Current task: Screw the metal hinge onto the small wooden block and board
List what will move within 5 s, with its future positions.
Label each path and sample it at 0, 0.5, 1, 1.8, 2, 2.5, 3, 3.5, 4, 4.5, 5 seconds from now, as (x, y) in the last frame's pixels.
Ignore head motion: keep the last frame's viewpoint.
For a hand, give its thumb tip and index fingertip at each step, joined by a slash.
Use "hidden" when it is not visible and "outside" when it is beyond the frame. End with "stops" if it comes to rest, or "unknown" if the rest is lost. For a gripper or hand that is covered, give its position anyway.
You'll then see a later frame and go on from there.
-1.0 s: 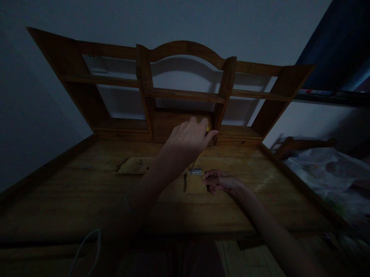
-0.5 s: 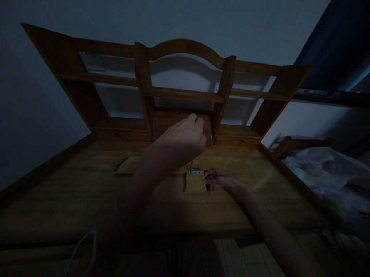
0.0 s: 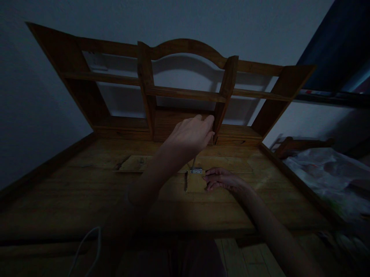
left hand: (210, 133)/(209, 128) (201, 135)/(208, 127) (205, 146)/(209, 131) (191, 136)/(208, 134) (192, 132)/(207, 132) (211, 134)/(208, 131) (207, 135)/(203, 123) (197, 133)/(210, 131) (212, 135)/(207, 133) (211, 137)/(205, 125) (198, 136)/(207, 128)

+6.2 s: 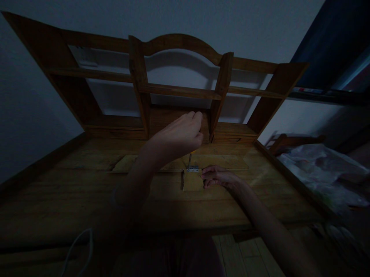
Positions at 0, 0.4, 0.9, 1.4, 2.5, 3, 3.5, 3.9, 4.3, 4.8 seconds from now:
left hand: (197, 133)/(203, 125) (193, 130)/(206, 131) (197, 130)/(203, 126) (207, 130)/(205, 126) (206, 126)/(204, 125) (199, 125)/(199, 123) (196, 128)/(204, 125) (206, 138)/(203, 127) (198, 128)/(205, 126) (193, 129)/(206, 127)

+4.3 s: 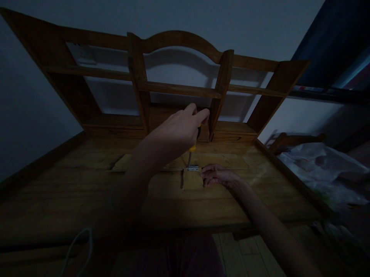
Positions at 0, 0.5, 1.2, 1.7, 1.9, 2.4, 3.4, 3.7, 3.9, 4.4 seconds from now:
left hand: (198, 126)/(205, 125) (193, 128)/(206, 125) (204, 132)/(206, 130) (199, 129)/(197, 121) (193, 127)/(200, 122) (199, 127)/(200, 126) (199, 124)/(202, 124) (188, 128)/(201, 124) (187, 129)/(202, 125) (191, 127)/(202, 125)

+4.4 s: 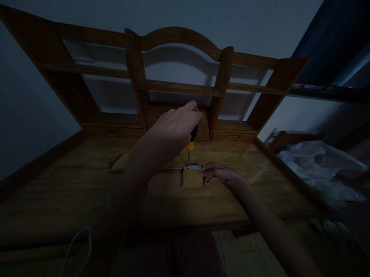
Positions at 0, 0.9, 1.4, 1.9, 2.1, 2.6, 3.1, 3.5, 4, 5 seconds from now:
left hand: (190, 125)/(201, 123) (200, 126)/(199, 126) (203, 124)/(196, 117) (194, 129)/(204, 124) (200, 129)/(204, 123) (203, 125)/(204, 123) (202, 129)/(202, 129) (205, 132)/(199, 123) (195, 130)/(200, 124) (202, 125)/(203, 123)

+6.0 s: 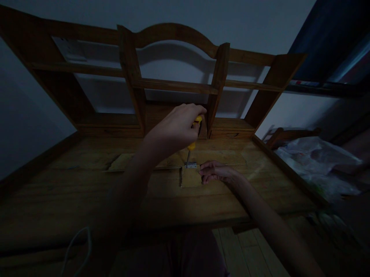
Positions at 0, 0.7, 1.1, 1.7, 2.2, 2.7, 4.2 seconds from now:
left hand: (199, 124)/(207, 116) (208, 128)/(201, 124) (203, 121)/(198, 122) (208, 115)/(197, 115) (196, 114)/(192, 112) (197, 145)/(194, 136) (186, 177)/(175, 175)

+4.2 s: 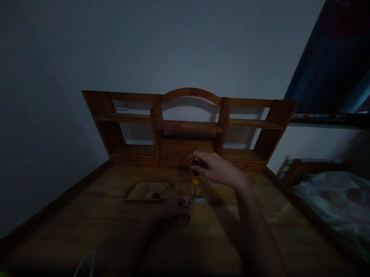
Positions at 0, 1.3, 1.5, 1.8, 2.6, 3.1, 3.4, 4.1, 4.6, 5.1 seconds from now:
left hand: (194, 213)/(184, 209) (194, 214)/(184, 207) (194, 214)/(184, 206) (194, 214)/(184, 206) (194, 213)/(185, 205) (194, 214)/(185, 206) (194, 213)/(187, 206) (193, 213)/(189, 206) (193, 212)/(190, 204) (192, 213)/(195, 195)
right hand: (195, 168)/(187, 159) (194, 170)/(188, 160) (199, 168)/(188, 152) (197, 165)/(196, 160) (194, 164)/(188, 159) (194, 167)/(187, 162) (196, 167)/(190, 160) (192, 166)/(193, 161) (194, 166)/(190, 161) (193, 166)/(189, 158)

